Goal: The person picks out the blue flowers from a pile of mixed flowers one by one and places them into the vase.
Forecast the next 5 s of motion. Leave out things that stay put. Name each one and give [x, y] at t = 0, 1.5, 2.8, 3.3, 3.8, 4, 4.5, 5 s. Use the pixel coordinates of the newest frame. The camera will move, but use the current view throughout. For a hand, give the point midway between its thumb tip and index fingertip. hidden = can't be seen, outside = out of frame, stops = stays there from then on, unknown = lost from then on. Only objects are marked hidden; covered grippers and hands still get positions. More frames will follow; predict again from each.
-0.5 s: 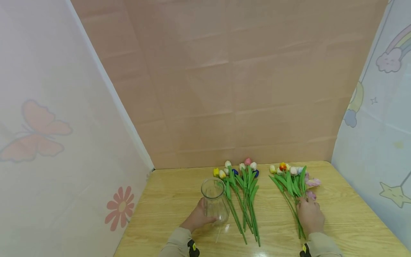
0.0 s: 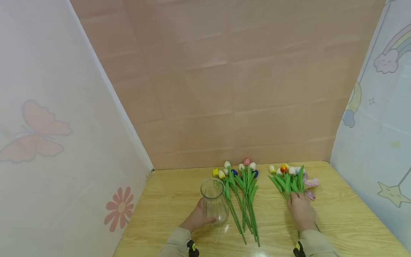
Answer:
white tulip: [237, 193] [239, 193] [269, 180] [294, 184] [297, 192] stops
right hand: [294, 200] [246, 205] [275, 190] [300, 195] [304, 203] [305, 206] [291, 200] [252, 203]

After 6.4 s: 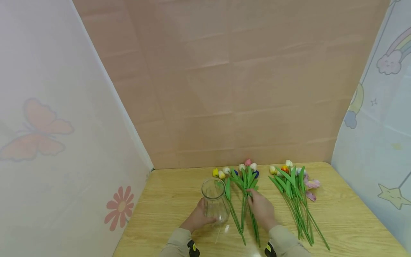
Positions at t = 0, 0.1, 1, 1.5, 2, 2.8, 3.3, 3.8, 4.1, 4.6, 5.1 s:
white tulip: [249, 193] [251, 192] [291, 182] [294, 192] stops
pink tulip: [247, 191] [247, 191] [247, 191] [247, 191] [247, 191] [247, 191] [247, 191] [246, 192] [246, 192] [252, 190] [266, 179]
right hand: [252, 197] [254, 195] [298, 191] [304, 202] [306, 207] [280, 195] [247, 203] [245, 209] [247, 208] [256, 193] [270, 184]

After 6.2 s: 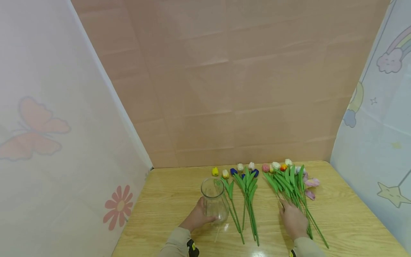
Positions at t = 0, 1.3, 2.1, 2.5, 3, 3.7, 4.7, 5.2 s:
pale pink tulip: [246, 194] [246, 194] [247, 194] [251, 193] [264, 185] [285, 181] [279, 197] [280, 197]
right hand: [285, 208] [253, 201] [251, 204] [256, 198] [266, 188] [289, 189] [287, 207] [287, 206]

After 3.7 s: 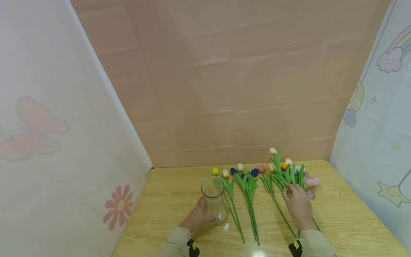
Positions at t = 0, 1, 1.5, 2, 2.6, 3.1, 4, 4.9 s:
pale pink tulip: [285, 181] [280, 197] stops
yellow tulip: [227, 199] [227, 199] [227, 199] [227, 199] [227, 199] [227, 199] [227, 199] [239, 193]
right hand: [290, 189] [287, 206] [287, 206] [274, 199] [239, 212] [233, 219] [237, 216] [245, 202]

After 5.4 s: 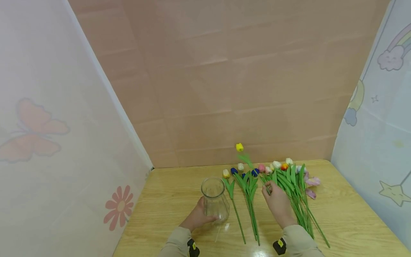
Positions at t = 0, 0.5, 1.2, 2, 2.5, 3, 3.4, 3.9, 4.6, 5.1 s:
yellow tulip: [258, 175] [278, 177] [286, 190] stops
cream tulip: [233, 201] [233, 201] [233, 201] [233, 201] [233, 201] [233, 201] [234, 202] [235, 202] [255, 183] [277, 176]
right hand: [268, 189] [287, 189] [295, 203] [292, 204] [255, 199] [240, 214] [242, 214] [240, 208] [260, 191] [283, 185]

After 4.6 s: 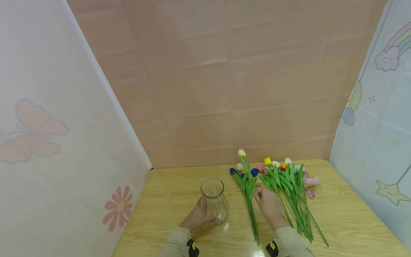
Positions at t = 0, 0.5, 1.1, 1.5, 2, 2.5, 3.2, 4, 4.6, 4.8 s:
cream tulip: [254, 183] [276, 176] [286, 186] stops
blue tulip: [250, 198] [250, 198] [250, 198] [250, 198] [250, 198] [250, 198] [251, 199] [250, 199] [252, 172] [250, 172]
right hand: [259, 190] [282, 184] [292, 196] [293, 199] [292, 198] [265, 198] [254, 211] [255, 204] [261, 190] [262, 190]

